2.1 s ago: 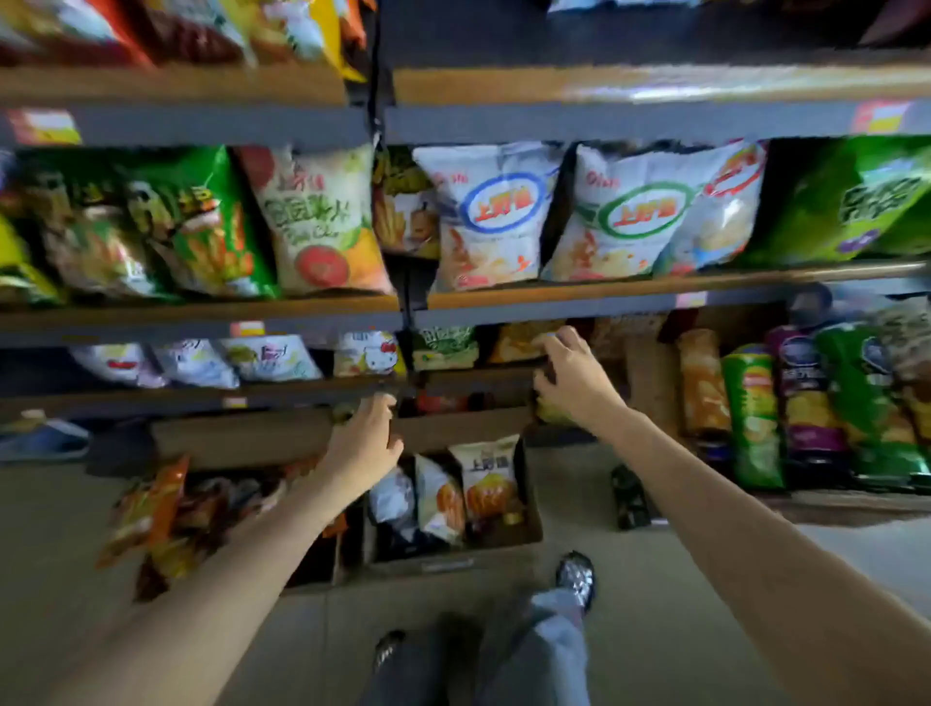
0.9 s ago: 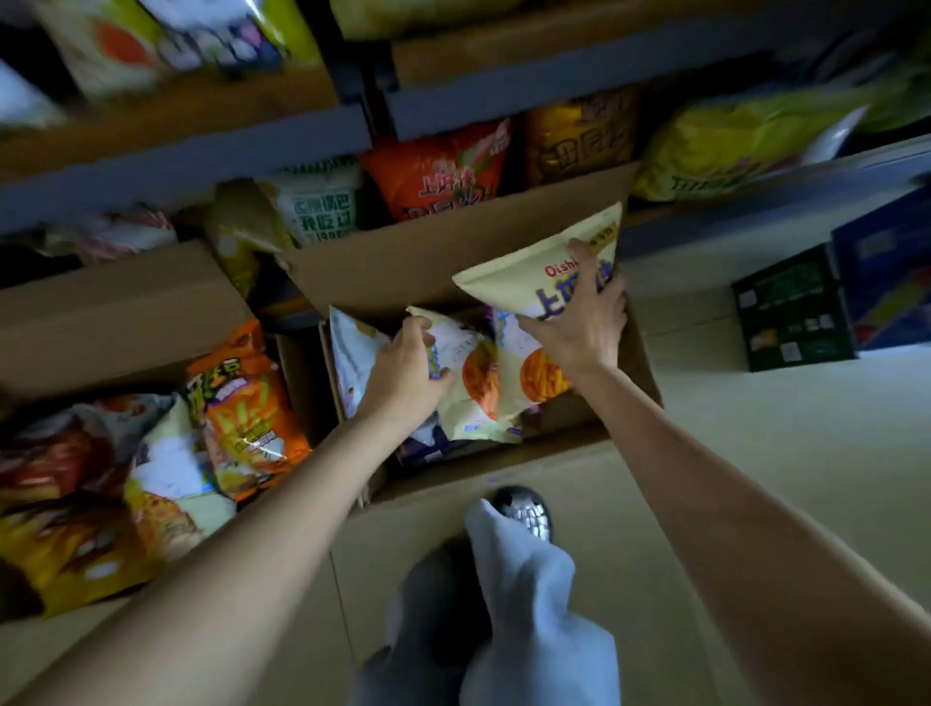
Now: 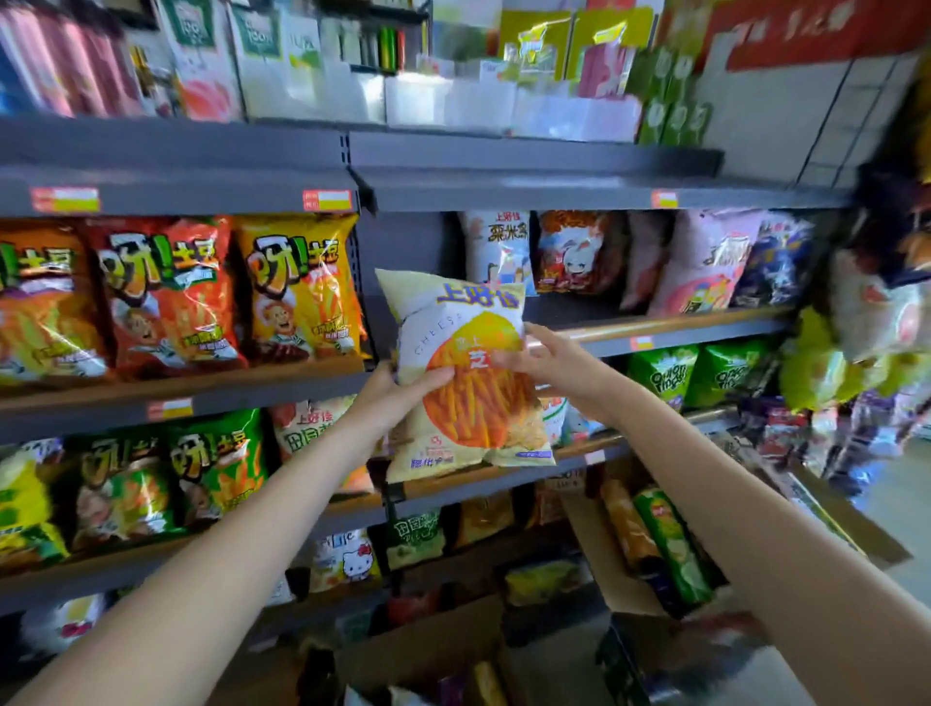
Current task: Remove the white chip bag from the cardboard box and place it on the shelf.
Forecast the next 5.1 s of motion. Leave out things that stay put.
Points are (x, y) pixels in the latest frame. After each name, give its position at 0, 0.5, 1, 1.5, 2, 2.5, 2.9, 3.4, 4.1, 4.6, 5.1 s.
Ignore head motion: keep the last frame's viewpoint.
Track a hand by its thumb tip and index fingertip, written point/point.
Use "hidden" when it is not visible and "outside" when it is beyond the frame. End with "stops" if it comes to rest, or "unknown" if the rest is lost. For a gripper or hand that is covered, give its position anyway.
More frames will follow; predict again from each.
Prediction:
cream Oishi cheese-stick bag: (463, 374) (474, 282) (430, 250) (419, 254) stops
cream Oishi cheese-stick bag: outside outside outside outside outside outside outside (446, 597) (488, 434) (531, 332) (529, 306)
left hand: (451, 371)/(432, 362) (446, 269)/(429, 285) (425, 274)/(396, 258) (406, 290)/(404, 267) (351, 612)/(358, 588) outside/(358, 692) outside/(374, 695) (429, 569)/(409, 557) (432, 363)/(419, 371) (480, 313)/(478, 327) (485, 360)/(476, 341)
right hand: (490, 360)/(494, 340) (478, 282)/(505, 257) (434, 272)/(459, 238) (465, 276)/(466, 262) (429, 524)/(425, 522) outside outside (431, 539)/(439, 542) (561, 359)/(567, 377) (580, 352)/(595, 373) (530, 295)/(561, 318)

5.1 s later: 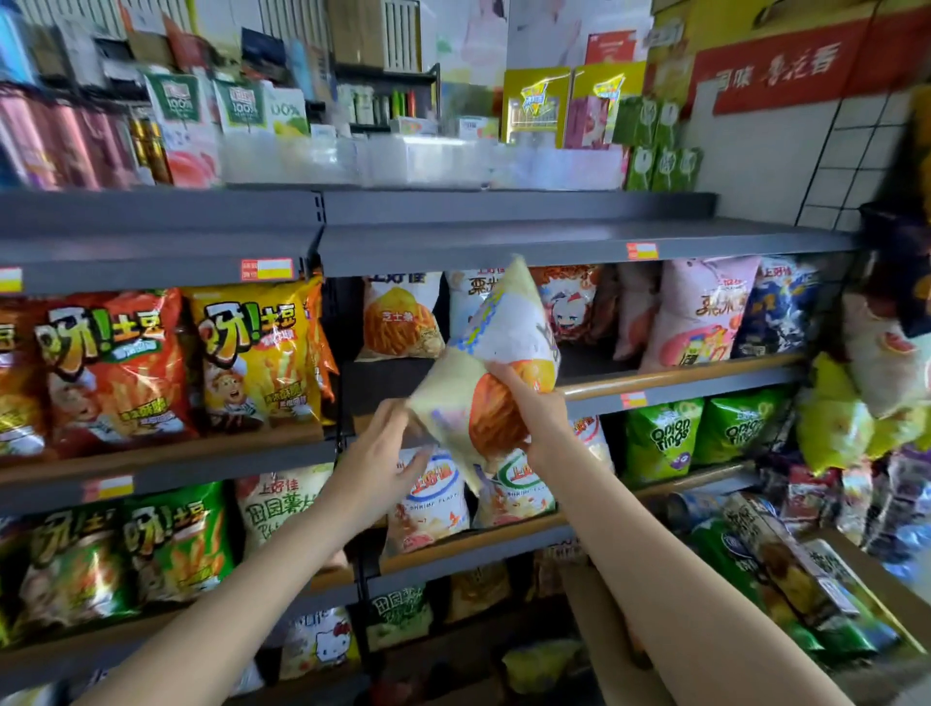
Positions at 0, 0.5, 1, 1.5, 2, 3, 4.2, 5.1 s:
cream Oishi cheese-stick bag: (490, 371) (441, 326) (463, 335) (413, 321) stops
white and pale blue corn-stick bag: outside outside outside outside outside outside (509, 624) (544, 440)
left hand: (432, 438)/(424, 416) (378, 375)/(375, 355) (437, 369)/(432, 355) (380, 382)/(375, 356) (356, 425)/(370, 410) outside (462, 549)/(452, 545) (501, 345)/(508, 336)
right hand: (485, 363)/(530, 383) (407, 337)/(492, 305) (440, 337)/(502, 290) (379, 329)/(451, 299) (440, 353)/(468, 322) outside (526, 491)/(521, 494) (568, 455)/(587, 365)

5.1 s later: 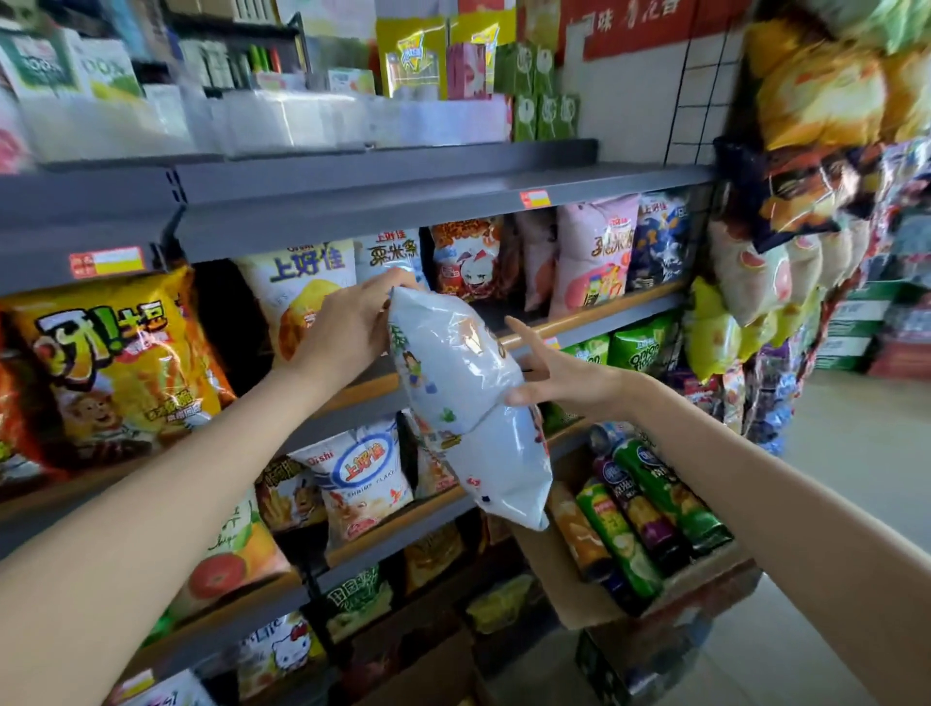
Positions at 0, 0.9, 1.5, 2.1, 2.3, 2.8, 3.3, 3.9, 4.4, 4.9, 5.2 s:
white and pale blue corn-stick bag: (468, 400) (471, 276) (414, 279) (407, 291) stops
left hand: (409, 312)/(415, 301) (408, 318)/(405, 299) (342, 350)/(349, 311) (263, 550)/(276, 532) (203, 700)/(220, 674) outside outside outside outside outside outside
right hand: (492, 410)/(500, 320) (442, 266)/(481, 253) (387, 287)/(441, 259) (357, 424)/(371, 394) (342, 573)/(345, 551) outside outside outside outside outside outside

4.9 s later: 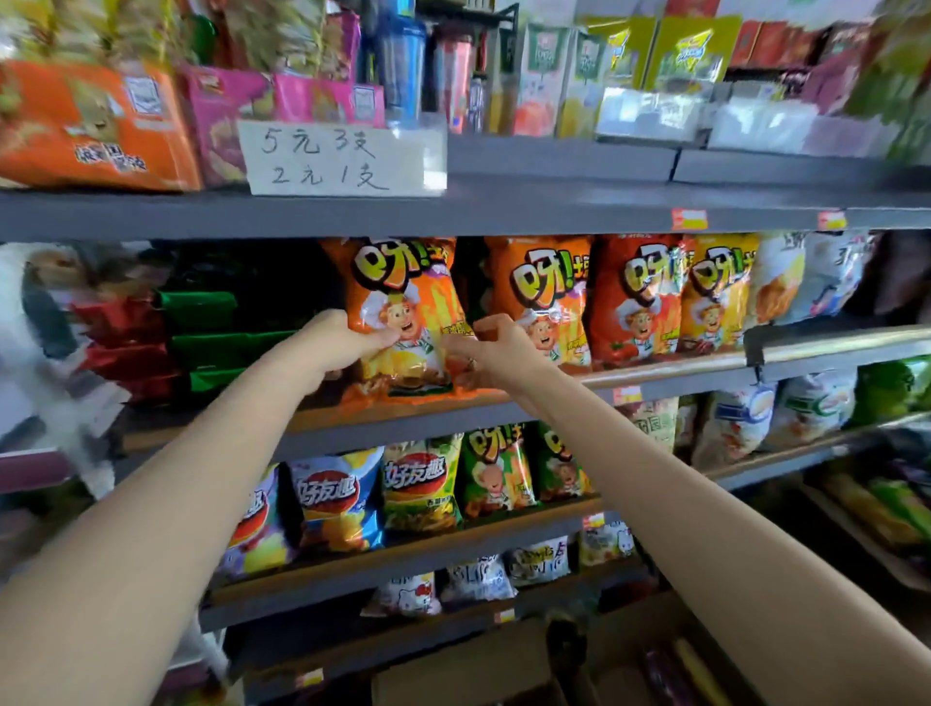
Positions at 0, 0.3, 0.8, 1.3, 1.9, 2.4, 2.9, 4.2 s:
orange potato-stick bag: (406, 317) (404, 302) (399, 277) stops
left hand: (401, 324)/(388, 326) (387, 325)/(360, 309) (392, 291)/(377, 278) (422, 435)/(435, 403) outside outside outside (915, 432)/(814, 411)
right hand: (433, 337)/(469, 329) (405, 331)/(454, 312) (410, 312)/(429, 305) (500, 417)/(482, 389) outside outside outside outside

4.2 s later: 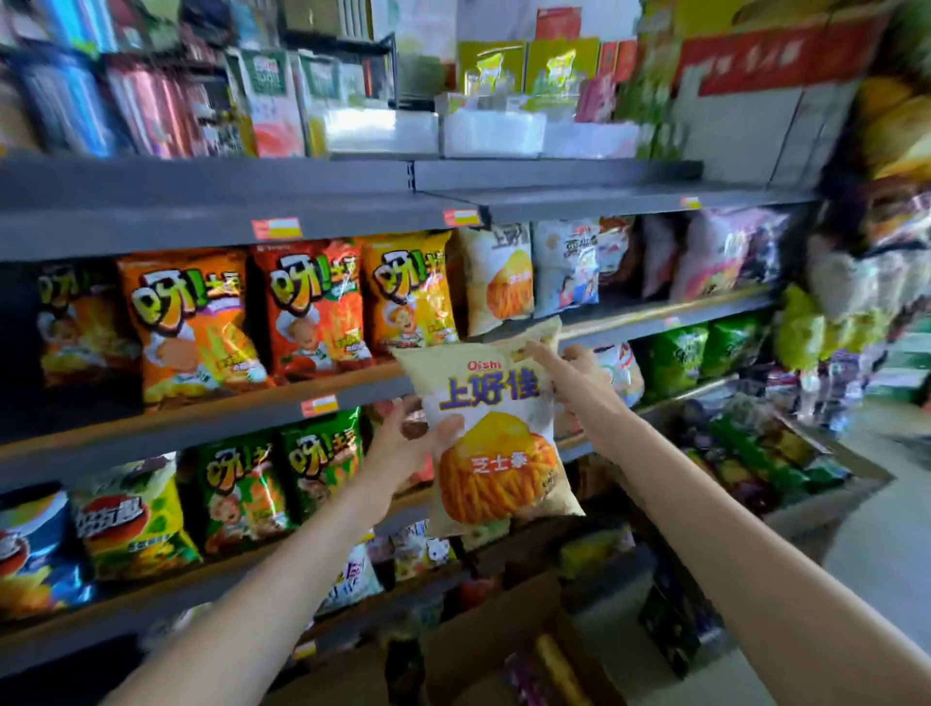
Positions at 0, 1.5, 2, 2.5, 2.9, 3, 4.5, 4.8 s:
cream Oishi cheese-stick bag: (492, 429) (508, 282) (507, 280) (529, 280) stops
orange potato-stick bag: outside outside outside outside outside outside (101, 589) (139, 478)
left hand: (468, 411)/(437, 401) (509, 276)/(478, 267) (503, 291)/(484, 298) (350, 449)/(338, 432) outside outside (26, 614)/(52, 675) outside/(114, 519)
right hand: (522, 341)/(540, 367) (539, 282)/(534, 278) (544, 288)/(554, 298) (406, 425)/(415, 400) (274, 684)/(277, 687) outside (134, 541)/(153, 552) (186, 443)/(188, 460)

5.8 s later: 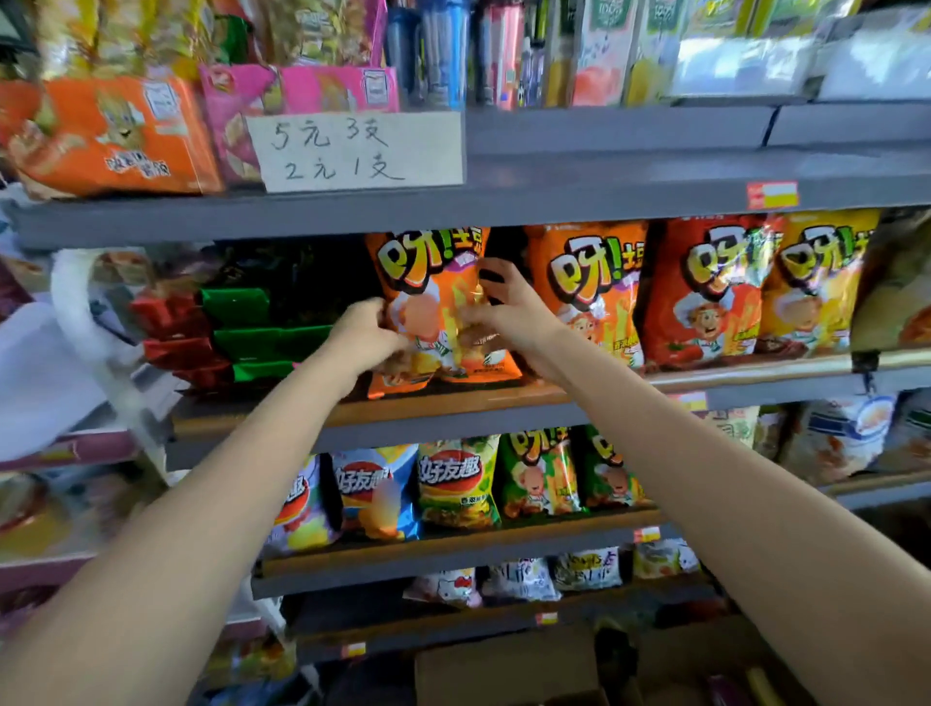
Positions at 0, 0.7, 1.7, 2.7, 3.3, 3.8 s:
orange potato-stick bag: (436, 306) (445, 283) hidden hidden (609, 335) hidden
left hand: (414, 344)/(409, 319) (429, 311)/(400, 289) outside (544, 701)/(536, 678) outside outside
right hand: (460, 320)/(478, 269) (463, 325)/(486, 280) outside (623, 687)/(615, 680) outside outside

